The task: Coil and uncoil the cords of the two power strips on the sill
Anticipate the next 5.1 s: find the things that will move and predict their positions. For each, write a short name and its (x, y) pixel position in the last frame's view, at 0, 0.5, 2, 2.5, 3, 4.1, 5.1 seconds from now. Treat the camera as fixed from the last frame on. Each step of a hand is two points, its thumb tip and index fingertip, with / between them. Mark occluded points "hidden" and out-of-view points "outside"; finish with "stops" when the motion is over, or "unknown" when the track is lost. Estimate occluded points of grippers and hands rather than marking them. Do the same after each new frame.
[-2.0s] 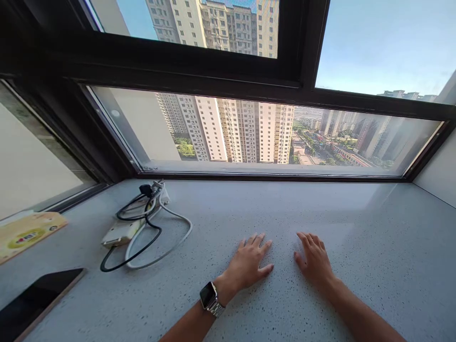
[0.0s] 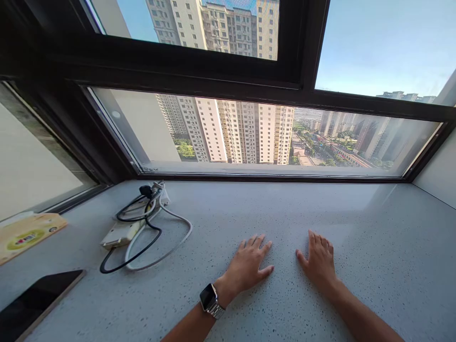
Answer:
right hand: (299, 248)/(307, 231) (298, 250)/(300, 235) (301, 253)/(295, 250) (304, 251)/(301, 253) (307, 251)/(302, 251) (308, 249)/(302, 245) (305, 251)/(298, 241)

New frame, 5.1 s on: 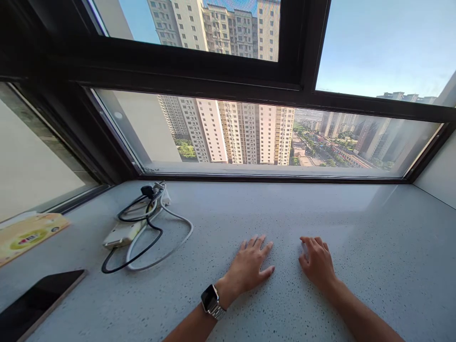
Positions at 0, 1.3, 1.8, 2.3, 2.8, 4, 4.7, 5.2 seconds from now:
cream power strip with black cord: (125, 234) (125, 234) (139, 228) (213, 248) (263, 251) (261, 262) (256, 260) (254, 262)
white power strip with blue sockets and white cord: (165, 197) (165, 197) (164, 201) (222, 221) (272, 239) (314, 220) (349, 225) (349, 225)
left hand: (273, 267)/(273, 243) (214, 223)/(202, 211) (222, 234)/(211, 227) (294, 303)/(291, 267) (282, 294)/(290, 272) (285, 297)/(293, 270) (290, 281)/(287, 265) (289, 279)/(287, 265)
right hand: (305, 251)/(299, 241) (298, 246)/(305, 258) (297, 247)/(302, 258) (300, 245)/(298, 243) (295, 249)/(292, 248) (343, 218)/(357, 220) (396, 235)/(421, 244) (345, 219)/(353, 210)

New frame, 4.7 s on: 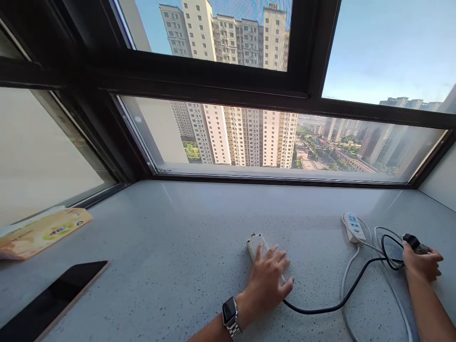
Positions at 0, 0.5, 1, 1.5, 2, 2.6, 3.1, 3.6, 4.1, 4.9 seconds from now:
white power strip with blue sockets and white cord: (353, 228) (354, 227) (347, 227) (310, 239) (329, 218) (290, 242) (312, 229) (316, 238) (318, 239) (319, 250)
left hand: (295, 280)/(292, 265) (295, 278)/(293, 265) (298, 280)/(294, 267) (296, 280)/(293, 267) (296, 280)/(294, 267) (295, 280)/(295, 259) (298, 283)/(297, 255) (298, 283)/(300, 263) (298, 284)/(298, 266) (298, 285)/(297, 268)
right hand: (401, 239)/(427, 249) (349, 221)/(357, 214) (341, 228)/(348, 220) (310, 244)/(314, 231) (323, 224)/(332, 216) (291, 251)/(293, 233) (311, 234)/(318, 227) (315, 257)/(318, 230) (314, 231)/(311, 220) (308, 235)/(304, 226)

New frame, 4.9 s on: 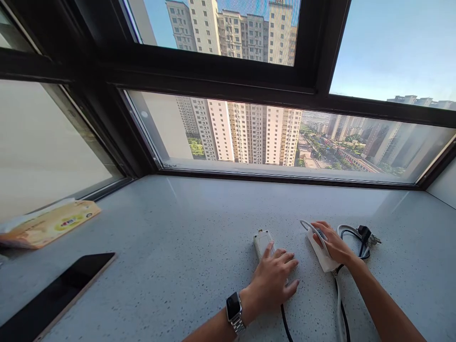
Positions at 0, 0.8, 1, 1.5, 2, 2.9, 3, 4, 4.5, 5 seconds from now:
cream power strip with black cord: (268, 256) (268, 256) (268, 256) (277, 259) (274, 258) (215, 223) (212, 221) (190, 219) (185, 220) (182, 220)
white power strip with blue sockets and white cord: (323, 250) (308, 253) (307, 253) (299, 256) (296, 254) (231, 210) (229, 209) (208, 206) (202, 206) (199, 206)
left hand: (301, 283)/(300, 266) (302, 283)/(300, 269) (301, 283)/(299, 269) (310, 302)/(309, 251) (310, 297)/(310, 257) (243, 220)/(241, 207) (242, 219)/(239, 207) (221, 214)/(219, 202) (217, 212)/(214, 201) (215, 211)/(210, 201)
right hand: (312, 234)/(308, 225) (314, 226)/(313, 232) (300, 249)/(301, 242) (302, 258)/(294, 247) (310, 245)/(304, 241) (362, 232)/(358, 228) (365, 232)/(360, 229) (370, 253)/(370, 238) (383, 247)/(383, 245) (376, 242)/(376, 244)

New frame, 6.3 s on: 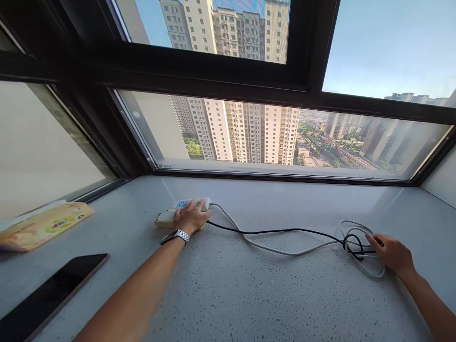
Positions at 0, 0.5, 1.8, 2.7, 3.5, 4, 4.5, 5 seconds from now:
cream power strip with black cord: (176, 219) (175, 220) (186, 220) (181, 224) (181, 223) (181, 223) (183, 223) (186, 224)
left hand: (210, 211)/(206, 201) (209, 210)/(205, 201) (301, 220)/(296, 225) (269, 203)/(265, 219) (239, 198)/(235, 222) (269, 197)/(259, 217) (281, 217)/(266, 234) (303, 266)/(283, 289)
right hand: (365, 235)/(370, 246) (332, 225)/(332, 227) (298, 244)/(305, 243) (300, 234)/(309, 242) (292, 243)/(296, 255) (312, 219)/(310, 226) (307, 239)/(298, 227) (283, 317)/(279, 280)

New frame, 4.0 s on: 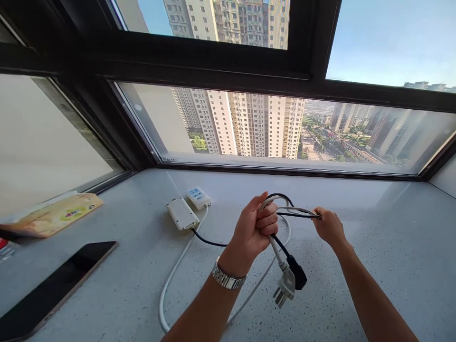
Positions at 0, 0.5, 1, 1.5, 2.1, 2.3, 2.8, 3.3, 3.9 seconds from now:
cream power strip with black cord: (182, 215) (183, 215) (183, 215) (183, 214) (196, 217) stops
white power strip with blue sockets and white cord: (199, 198) (198, 199) (198, 198) (198, 198) (207, 196) stops
left hand: (268, 190)/(258, 210) (279, 211)/(264, 227) (300, 260)/(279, 281) (299, 222)/(299, 197) (303, 230)/(303, 205) (303, 234)/(304, 213) (288, 212)/(292, 208) (296, 213)/(293, 214) (336, 310)/(340, 263)
right hand: (313, 213)/(311, 219) (307, 233)/(299, 221) (280, 308)/(277, 271) (346, 208)/(344, 233) (356, 192)/(355, 206) (350, 197)/(349, 214) (352, 194)/(341, 206) (367, 206)/(342, 214) (422, 195)/(413, 198)

